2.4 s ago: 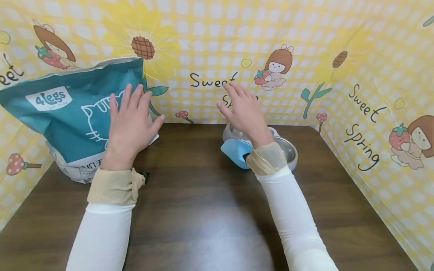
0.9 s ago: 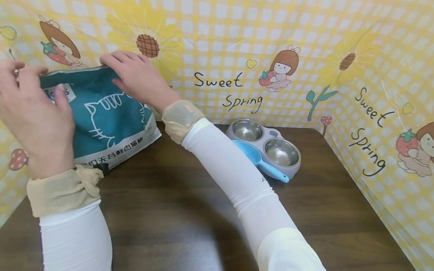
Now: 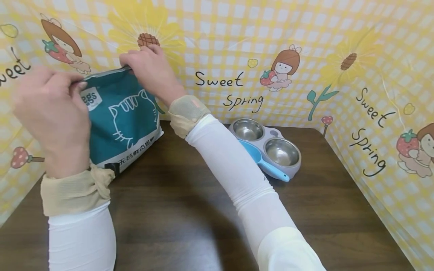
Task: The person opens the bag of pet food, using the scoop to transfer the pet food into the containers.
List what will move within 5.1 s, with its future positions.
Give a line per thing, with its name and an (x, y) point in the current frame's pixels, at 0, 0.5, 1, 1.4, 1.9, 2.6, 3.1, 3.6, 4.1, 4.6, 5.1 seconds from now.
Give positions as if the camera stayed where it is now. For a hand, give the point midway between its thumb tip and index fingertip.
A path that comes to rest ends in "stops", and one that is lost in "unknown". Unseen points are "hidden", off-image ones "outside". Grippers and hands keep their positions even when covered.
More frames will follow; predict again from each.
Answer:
teal pet food bag: (112, 120) (131, 125) (135, 127) (133, 128) stops
left hand: (72, 70) (105, 78) (109, 82) (102, 91) (101, 91) (111, 87) (107, 91) (112, 88) (107, 85) (107, 84) (100, 83)
right hand: (122, 71) (140, 68) (138, 73) (126, 83) (135, 86) (118, 89) (118, 89) (125, 85) (123, 88) (112, 92) (122, 92)

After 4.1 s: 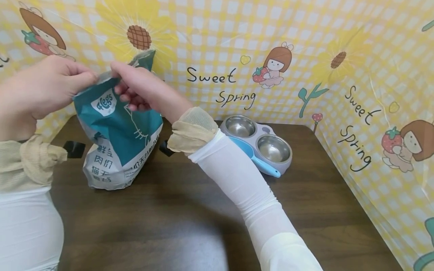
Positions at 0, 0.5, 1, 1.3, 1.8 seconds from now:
left hand: (94, 81) (94, 80) (86, 79) (80, 79) unknown
right hand: (111, 84) (99, 89) (110, 88) (115, 84) unknown

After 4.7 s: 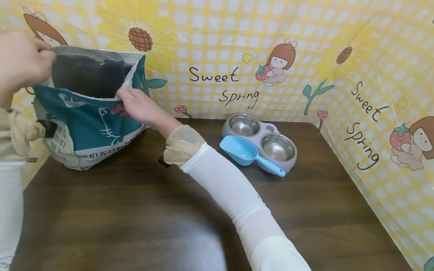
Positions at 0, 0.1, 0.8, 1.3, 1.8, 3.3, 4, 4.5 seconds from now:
teal pet food bag: hidden (97, 114) (136, 133) (139, 136) (137, 141) stops

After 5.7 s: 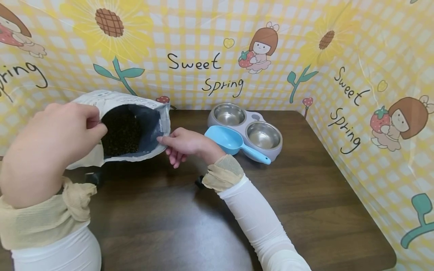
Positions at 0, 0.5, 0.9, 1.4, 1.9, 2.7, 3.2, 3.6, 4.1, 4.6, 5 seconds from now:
blue plastic scoop: (232, 142) (232, 142) (232, 142) (232, 142) (231, 143) (231, 143) (231, 143) (230, 142) (227, 142) (215, 139) (213, 138)
right hand: (158, 147) (189, 123) (225, 123) (237, 136) (237, 144) (242, 155) (241, 157) (241, 157) (237, 155) (222, 149) (218, 146)

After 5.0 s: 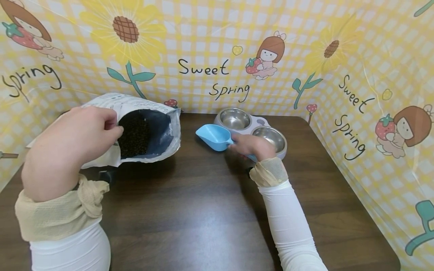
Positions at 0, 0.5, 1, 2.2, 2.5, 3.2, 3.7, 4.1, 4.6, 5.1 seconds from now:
blue plastic scoop: (222, 140) (226, 143) (227, 144) (216, 134) (213, 134) (205, 135) (179, 141) (174, 136) (159, 130) (161, 128)
right hand: (225, 149) (230, 151) (232, 151) (232, 144) (232, 141) (228, 143) (200, 148) (195, 144) (177, 142) (177, 139)

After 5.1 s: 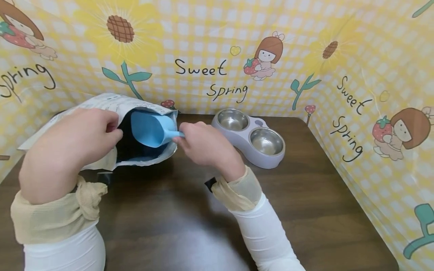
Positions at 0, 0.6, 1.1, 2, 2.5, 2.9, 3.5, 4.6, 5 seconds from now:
blue plastic scoop: (157, 130) (148, 130) (149, 133) (148, 142) stops
right hand: (173, 141) (158, 140) (161, 143) (160, 149) (159, 152) (158, 152) (157, 153) (165, 148) (168, 145)

